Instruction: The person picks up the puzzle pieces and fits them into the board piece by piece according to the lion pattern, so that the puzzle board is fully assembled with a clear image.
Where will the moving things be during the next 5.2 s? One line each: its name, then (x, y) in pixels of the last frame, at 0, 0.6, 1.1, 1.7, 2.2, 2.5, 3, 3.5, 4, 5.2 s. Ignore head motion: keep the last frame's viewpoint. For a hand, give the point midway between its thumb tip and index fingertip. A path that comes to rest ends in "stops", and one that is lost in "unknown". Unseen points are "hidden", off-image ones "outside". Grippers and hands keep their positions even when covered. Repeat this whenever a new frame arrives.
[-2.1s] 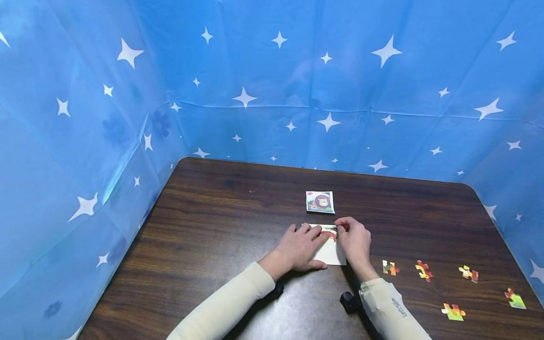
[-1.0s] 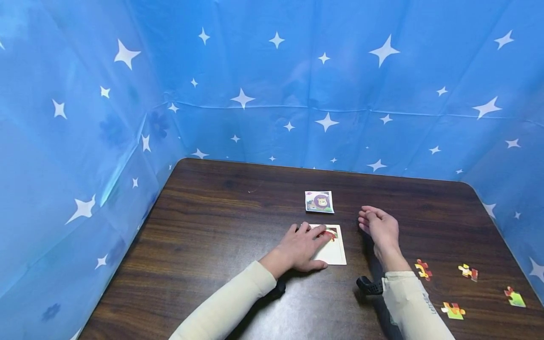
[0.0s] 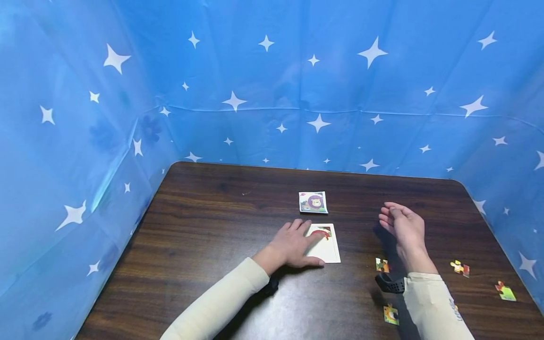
green and orange edge puzzle piece: (382, 265) (382, 265) (382, 265) (382, 265) (382, 265) (383, 265) (382, 265) (382, 264) (381, 252) (333, 233)
right hand: (375, 203) (394, 210) (398, 231) (388, 245) (375, 252) (369, 254) (370, 255) (369, 254) (372, 242) (328, 220)

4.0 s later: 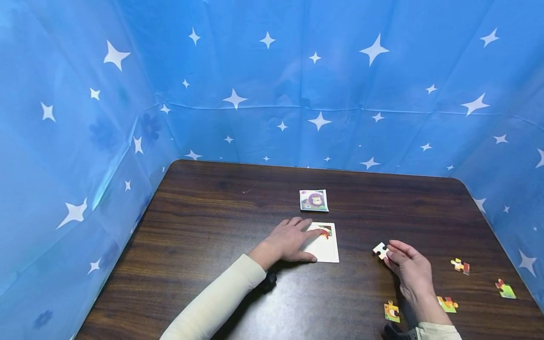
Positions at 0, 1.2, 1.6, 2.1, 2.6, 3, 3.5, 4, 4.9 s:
green and orange edge puzzle piece: (382, 250) (333, 231) (316, 237) (306, 241) stops
right hand: (373, 240) (329, 218) (311, 222) (299, 227) (298, 227) (298, 227) (302, 223) (306, 224) (383, 213)

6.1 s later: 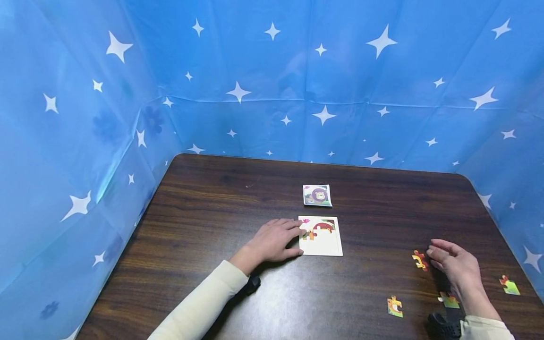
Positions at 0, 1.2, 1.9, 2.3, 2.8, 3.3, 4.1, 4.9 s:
red and yellow lion mane puzzle piece: (420, 260) (420, 257) (418, 256) (421, 245) (404, 233) (370, 225) (334, 232) (318, 234)
right hand: (414, 239) (406, 248) (403, 243) (408, 232) (391, 221) (361, 214) (326, 218) (313, 223)

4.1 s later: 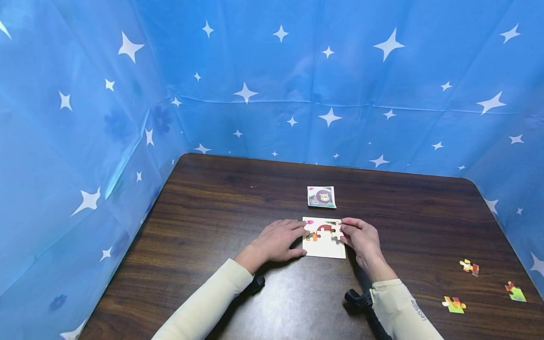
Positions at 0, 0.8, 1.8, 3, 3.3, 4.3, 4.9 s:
red and yellow lion mane puzzle piece: (337, 233) (322, 235) stops
right hand: (330, 220) (317, 224) (319, 223) (345, 216) (358, 213) (411, 210) (461, 222)

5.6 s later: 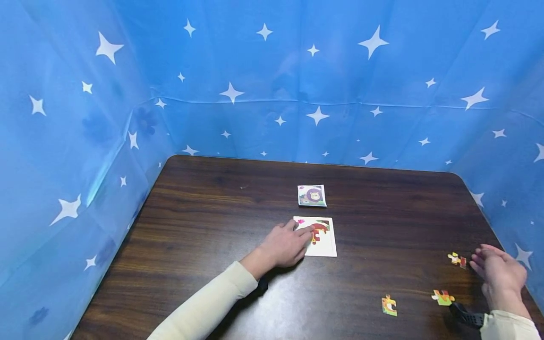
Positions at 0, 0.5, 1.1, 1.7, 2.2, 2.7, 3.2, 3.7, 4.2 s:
yellow and red lion face puzzle piece: (457, 260) (447, 258) (445, 257) (444, 255) (445, 253) (439, 242) (411, 233) (383, 229) (353, 230)
right hand: (459, 239) (437, 235) (428, 246) (426, 244) (429, 243) (425, 233) (398, 223) (374, 218) (345, 218)

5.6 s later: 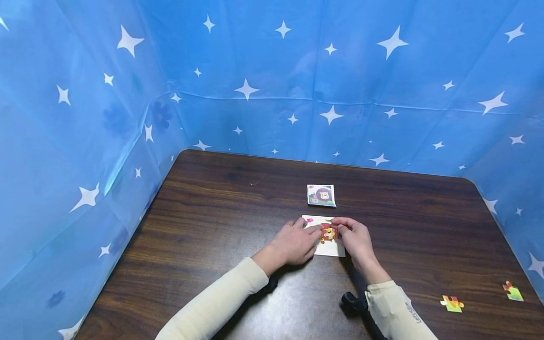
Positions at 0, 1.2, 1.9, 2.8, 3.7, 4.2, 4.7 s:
right hand: (326, 220) (332, 220) (328, 221) (360, 209) (413, 212) (426, 227) (421, 249)

